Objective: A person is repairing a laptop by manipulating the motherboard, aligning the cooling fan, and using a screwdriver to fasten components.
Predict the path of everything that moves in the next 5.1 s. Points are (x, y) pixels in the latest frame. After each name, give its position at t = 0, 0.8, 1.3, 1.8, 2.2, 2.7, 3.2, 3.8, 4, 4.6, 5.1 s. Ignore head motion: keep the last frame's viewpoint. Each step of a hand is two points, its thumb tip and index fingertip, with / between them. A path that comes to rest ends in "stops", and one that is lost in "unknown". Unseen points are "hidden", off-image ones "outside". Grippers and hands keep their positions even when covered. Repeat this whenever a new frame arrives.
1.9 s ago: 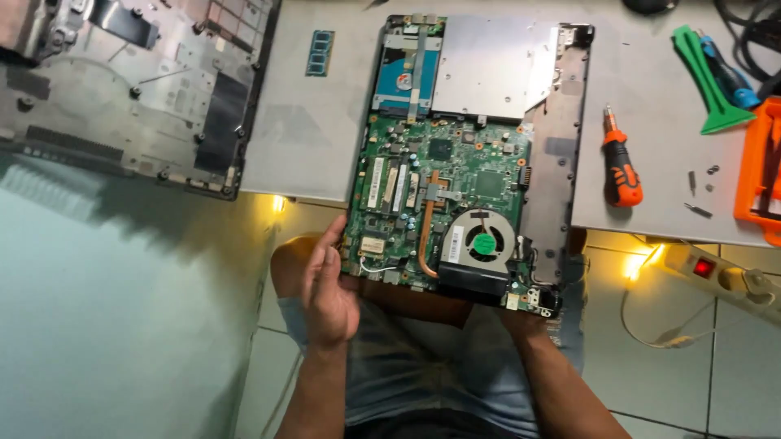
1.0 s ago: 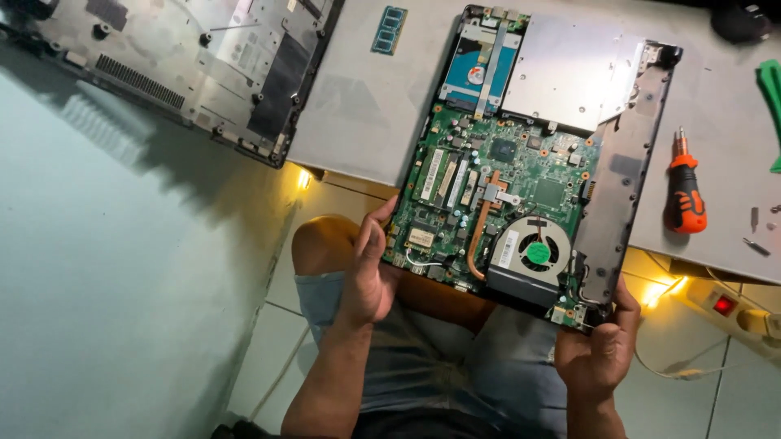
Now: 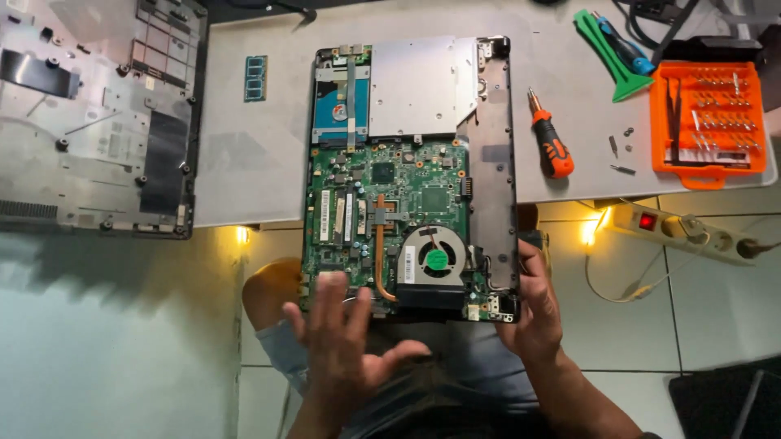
opened red laptop with exposed motherboard: (410, 178) (185, 131) (97, 151) (198, 156) (367, 205) (408, 193) (398, 188) (398, 178) (398, 174) (404, 184) (411, 186)
left hand: (418, 336)/(350, 287) (175, 263)/(117, 256) (9, 242)/outside (193, 297)/(115, 279) (373, 326)/(376, 300) (439, 300)/(447, 280) (441, 290)/(453, 269) (304, 310)/(295, 278) (304, 302)/(294, 267) (300, 301)/(298, 256) (317, 316)/(313, 271)
right hand: (529, 280)/(502, 241) (389, 293)/(360, 252) (395, 266)/(373, 240) (415, 278)/(396, 231) (545, 364)/(497, 257) (546, 306)/(536, 246) (538, 290)/(534, 237) (537, 284)/(534, 233) (537, 284)/(532, 231) (539, 277)/(535, 227) (548, 275)/(545, 227)

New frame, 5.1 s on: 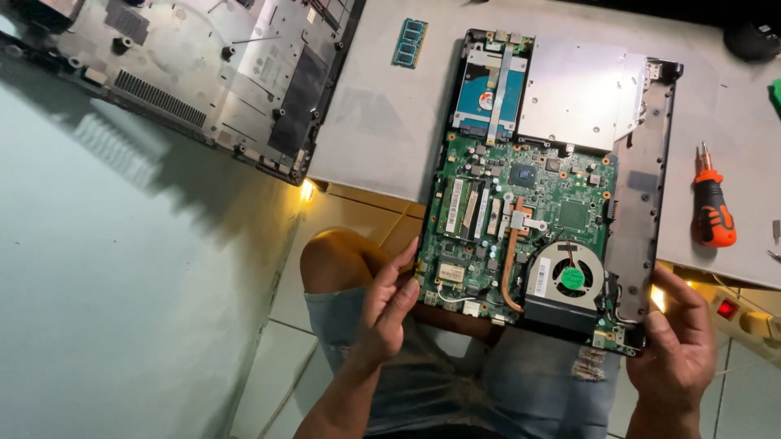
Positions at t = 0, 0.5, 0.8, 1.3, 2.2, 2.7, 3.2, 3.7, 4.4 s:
opened red laptop with exposed motherboard: (547, 191) (531, 212) (530, 209) (527, 223) (540, 280) (559, 257) (540, 276) (551, 286) (565, 294)
left hand: (414, 289)/(418, 244) (421, 329)/(422, 277) (420, 228)/(443, 217) (428, 218)/(435, 246) (430, 296)/(451, 290) (420, 278)/(426, 303) (432, 289)/(436, 313) (438, 301)/(459, 291) (441, 306)/(458, 297)
right hand: (654, 323)/(663, 274) (662, 325)/(659, 279) (645, 331)/(635, 266) (605, 346)/(617, 286) (587, 357)/(586, 318) (602, 348)/(604, 304) (629, 328)/(594, 322) (641, 329)/(600, 325) (636, 327)/(598, 320)

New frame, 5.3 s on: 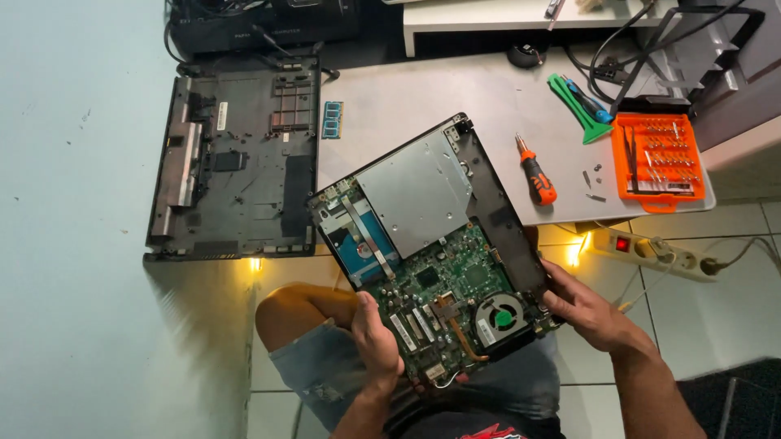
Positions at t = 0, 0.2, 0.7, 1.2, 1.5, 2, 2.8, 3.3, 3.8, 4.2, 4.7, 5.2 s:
opened red laptop with exposed motherboard: (437, 256) (440, 245) (423, 216) (426, 229) (437, 239) (440, 243) (453, 240) (486, 228) (456, 237) (446, 229) (453, 237) (454, 240)
left hand: (363, 301)/(385, 307) (363, 283)/(384, 280) (347, 246)/(369, 243) (336, 247)/(366, 234) (349, 254)/(372, 250) (357, 266)/(377, 261) (378, 318)/(389, 298) (382, 339)/(393, 299) (384, 338)/(394, 296) (380, 314)/(390, 291) (362, 305)/(384, 295) (414, 377)/(375, 306)
right hand: (549, 296)/(538, 265) (550, 286)/(531, 253) (536, 246)/(509, 220) (553, 296)/(521, 242) (543, 331)/(545, 267) (547, 330)/(557, 277) (560, 330)/(552, 300) (567, 320)/(580, 309) (583, 344)/(569, 301) (569, 341)/(578, 295) (570, 350)/(581, 302) (549, 337)/(571, 288)

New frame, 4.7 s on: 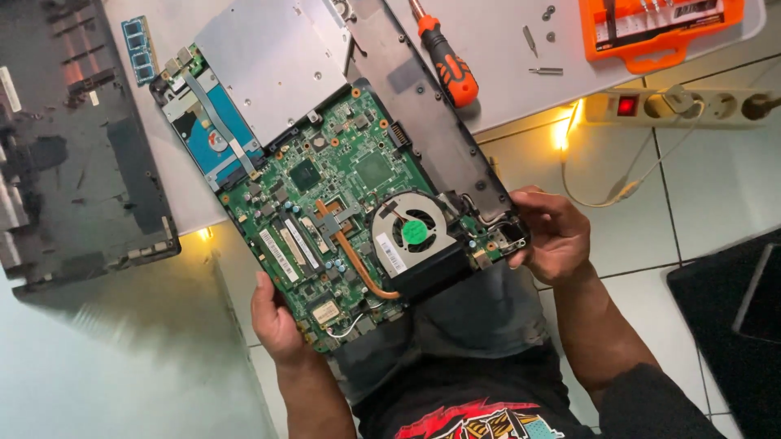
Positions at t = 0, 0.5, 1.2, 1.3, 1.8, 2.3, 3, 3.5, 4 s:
opened red laptop with exposed motherboard: (338, 166) (328, 172) (315, 210) (311, 212) (312, 207) (315, 201) (317, 190) (338, 174) (365, 186)
left hand: (260, 280)/(283, 261) (318, 358)/(262, 283) (326, 399)/(252, 320) (323, 397)/(250, 319) (316, 399)/(247, 315) (318, 388)/(248, 309) (302, 389)/(258, 298) (287, 341)/(274, 268) (294, 300)/(298, 263)
right hand: (512, 267)/(519, 202) (490, 254)/(506, 186) (522, 241)/(526, 174) (517, 264)/(521, 179) (509, 270)/(515, 194) (497, 275)/(505, 205) (489, 264)/(506, 203) (522, 224)/(543, 163) (470, 110)/(473, 82)

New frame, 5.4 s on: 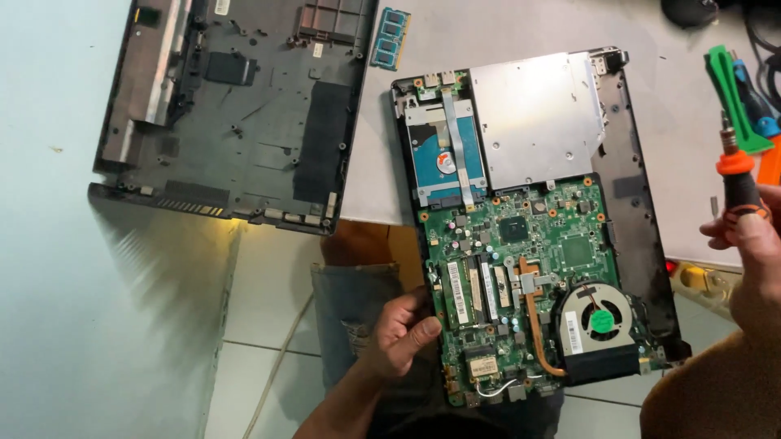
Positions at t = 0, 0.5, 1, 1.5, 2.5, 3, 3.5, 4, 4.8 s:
opened red laptop with exposed motherboard: (533, 232) (539, 237) (533, 246) (543, 255) (540, 244) (538, 247) (543, 251) (544, 254) (535, 245)
orange and black screwdriver: (738, 185) (757, 264) (756, 321) (724, 318) (701, 265) (626, 253) (601, 249) (597, 252) (571, 290)
left hand: (438, 327)/(456, 302) (427, 326)/(445, 297) (431, 399)/(434, 320) (436, 408)/(443, 329) (448, 417)/(438, 320) (447, 424)/(438, 324) (452, 432)/(445, 334) (451, 437)/(446, 335) (421, 353)/(445, 320)
right hand: (750, 217)/(747, 189) outside outside outside (758, 293)/outside (652, 282)/(700, 227) (616, 288)/(660, 227) (610, 294)/(655, 236) (585, 337)/(581, 303)

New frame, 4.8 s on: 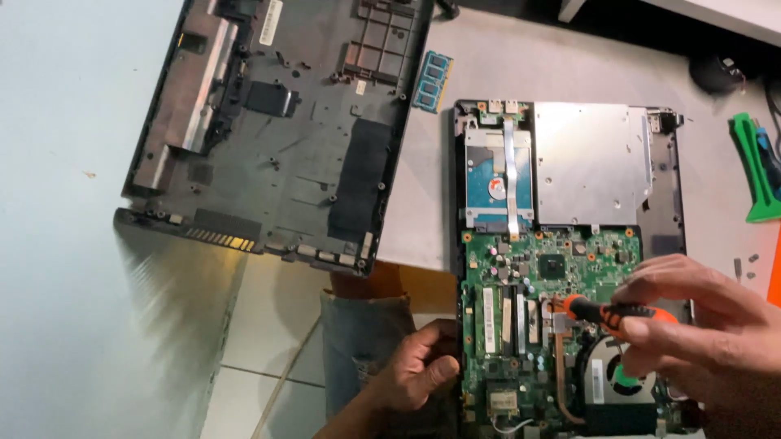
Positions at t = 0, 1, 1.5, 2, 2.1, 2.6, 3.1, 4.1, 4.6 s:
opened red laptop with exposed motherboard: (571, 268) (585, 285) (588, 278) (575, 276) (562, 270) (568, 257) (580, 252) stops
orange and black screwdriver: (604, 315) hidden hidden hidden (607, 306) (604, 280) (612, 279) (655, 298) (632, 335)
left hand: (453, 364)/(474, 334) (447, 367)/(471, 331) (456, 371)/(474, 343) (456, 371)/(472, 337) (450, 364)/(466, 331) (459, 321)/(450, 293) (576, 284)/(587, 258) (565, 296)/(577, 271) (528, 313)/(546, 293)

